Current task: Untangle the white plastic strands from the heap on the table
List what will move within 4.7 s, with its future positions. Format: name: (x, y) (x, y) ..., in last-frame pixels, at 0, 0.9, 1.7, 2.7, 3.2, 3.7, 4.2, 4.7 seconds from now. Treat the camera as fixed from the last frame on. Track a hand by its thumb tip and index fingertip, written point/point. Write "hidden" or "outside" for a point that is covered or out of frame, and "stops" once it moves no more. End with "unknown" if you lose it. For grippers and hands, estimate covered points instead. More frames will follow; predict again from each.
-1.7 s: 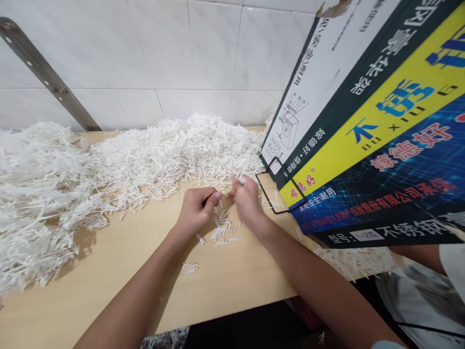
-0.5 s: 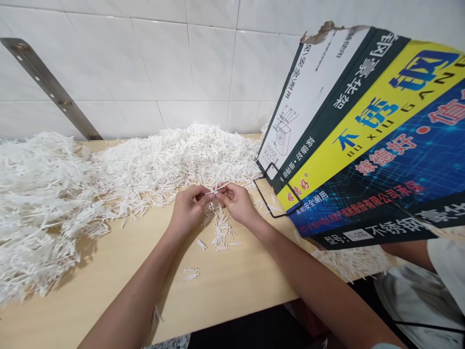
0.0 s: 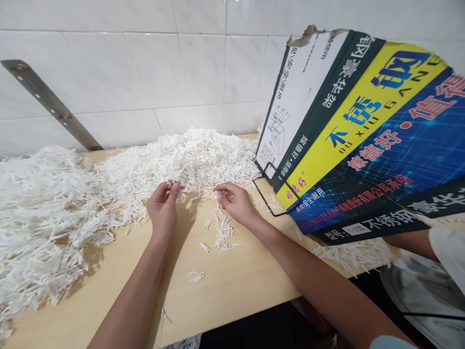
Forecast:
small white plastic stem: (173, 185) (189, 187) (185, 178) (196, 204) hidden hidden hidden hidden
bunch of short white plastic pieces: (224, 233) (224, 233) (224, 233) (224, 233) (224, 233) (190, 205) (215, 198) (215, 198)
left hand: (181, 184)/(179, 187) (194, 187)/(191, 190) (189, 185)/(188, 175) (198, 205)/(200, 201) unknown
right hand: (217, 195)/(213, 191) (218, 189)/(215, 188) (222, 183)/(215, 185) (230, 184)/(224, 192) (227, 188)/(219, 192) (181, 239)/(170, 223) (229, 233)/(242, 199) (195, 264)/(185, 233)

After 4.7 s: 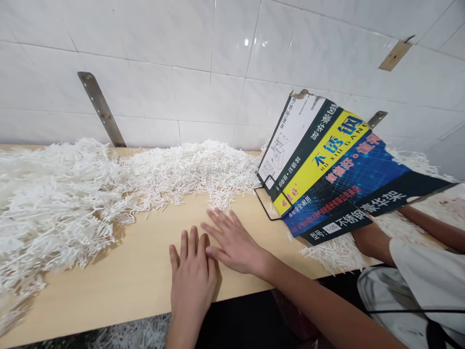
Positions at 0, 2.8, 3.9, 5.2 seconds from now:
branched white plastic strand cluster: hidden (206, 232) (224, 241) (223, 241)
left hand: (207, 254)/(205, 232) (202, 201)/(209, 202) (215, 196)/(216, 190) (212, 195)/(209, 198)

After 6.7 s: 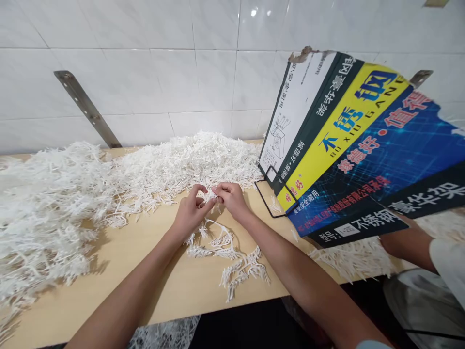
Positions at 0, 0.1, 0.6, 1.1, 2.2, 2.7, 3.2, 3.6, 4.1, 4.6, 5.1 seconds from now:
branched white plastic strand cluster: (220, 242) (217, 241) (222, 246) (213, 242) (218, 237) (214, 240) (209, 240) (216, 239) (215, 243) (207, 234) (209, 240)
left hand: (212, 198)/(206, 193) (210, 198)/(204, 194) (214, 197)/(206, 210) (211, 201)/(201, 213) (216, 199)/(213, 209) (212, 204)/(202, 214) (204, 202)/(193, 214) (207, 202)/(200, 215) (199, 204)/(193, 216) (200, 205)/(188, 215) (203, 209)/(190, 218)
right hand: (212, 186)/(218, 197) (210, 186)/(217, 198) (219, 183)/(229, 195) (216, 181)/(219, 192) (216, 183)/(218, 195) (230, 172)/(220, 182) (204, 195)/(203, 196) (213, 186)/(209, 188) (205, 203)/(201, 204) (232, 175)/(231, 175) (222, 181)/(220, 188)

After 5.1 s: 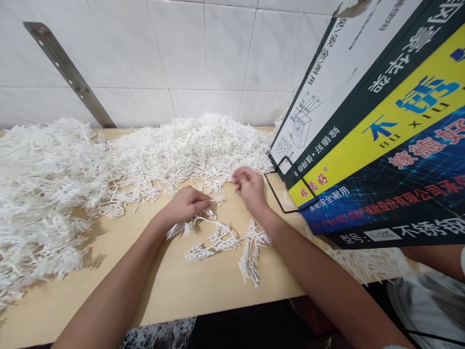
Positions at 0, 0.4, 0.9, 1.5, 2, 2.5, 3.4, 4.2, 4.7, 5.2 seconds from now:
branched white plastic strand cluster: (217, 237) (215, 232) (212, 230) (218, 229) (217, 229) (221, 231) (222, 234) (220, 228) stops
left hand: (209, 203)/(195, 212) (208, 197)/(194, 208) (210, 190)/(204, 203) (213, 183)/(209, 193) (222, 192)/(215, 203) (218, 189)/(213, 198) (220, 190)/(216, 192) (219, 186)/(214, 188) (211, 181)/(209, 185) (214, 184)/(213, 189)
right hand: (232, 172)/(228, 180) (214, 188)/(209, 185) (242, 164)/(239, 174) (212, 185)/(211, 182) (219, 180)/(221, 186) (224, 176)/(220, 168) (218, 185)/(225, 196) (217, 185)/(217, 194) (224, 176)/(218, 171) (208, 199)/(216, 204)

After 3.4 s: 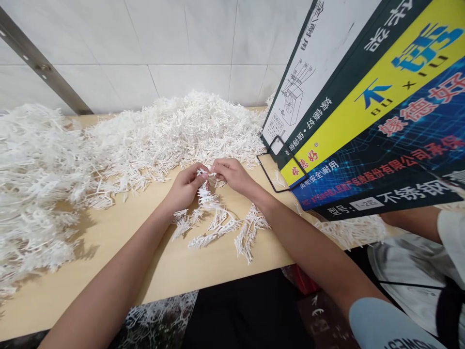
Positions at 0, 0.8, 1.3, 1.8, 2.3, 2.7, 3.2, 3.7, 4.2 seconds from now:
left hand: (211, 173)/(207, 176) (209, 168)/(205, 172) (201, 163)/(199, 168) (204, 166)/(204, 172) (210, 182)/(211, 167) (207, 185)/(206, 169) (213, 181)/(210, 166) (216, 193)/(214, 185) (213, 197)/(206, 192)
right hand: (209, 167)/(217, 178) (208, 168)/(209, 177) (214, 158)/(208, 153) (199, 182)/(208, 187) (205, 179)/(213, 183) (225, 166)/(231, 173) (207, 181)/(213, 185) (218, 188)/(227, 192) (224, 181)/(232, 186)

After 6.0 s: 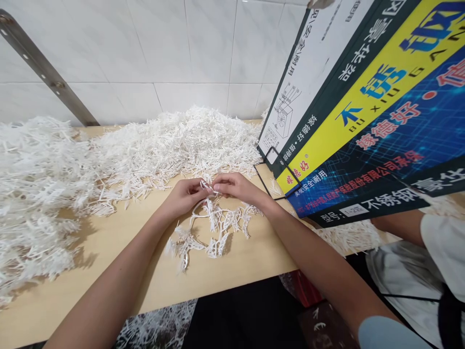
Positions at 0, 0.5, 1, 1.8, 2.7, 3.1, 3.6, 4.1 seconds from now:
left hand: (214, 192)/(205, 197) (212, 198)/(203, 204) (211, 201)/(199, 205) (211, 186)/(203, 194) (211, 205)/(208, 203) (213, 197)/(208, 195) stops
right hand: (214, 186)/(213, 190) (216, 189)/(222, 196) (220, 182)/(229, 188) (213, 193)/(211, 197) (219, 194)/(229, 199) (216, 180)/(211, 180) (214, 187)/(223, 195) (215, 180)/(213, 180)

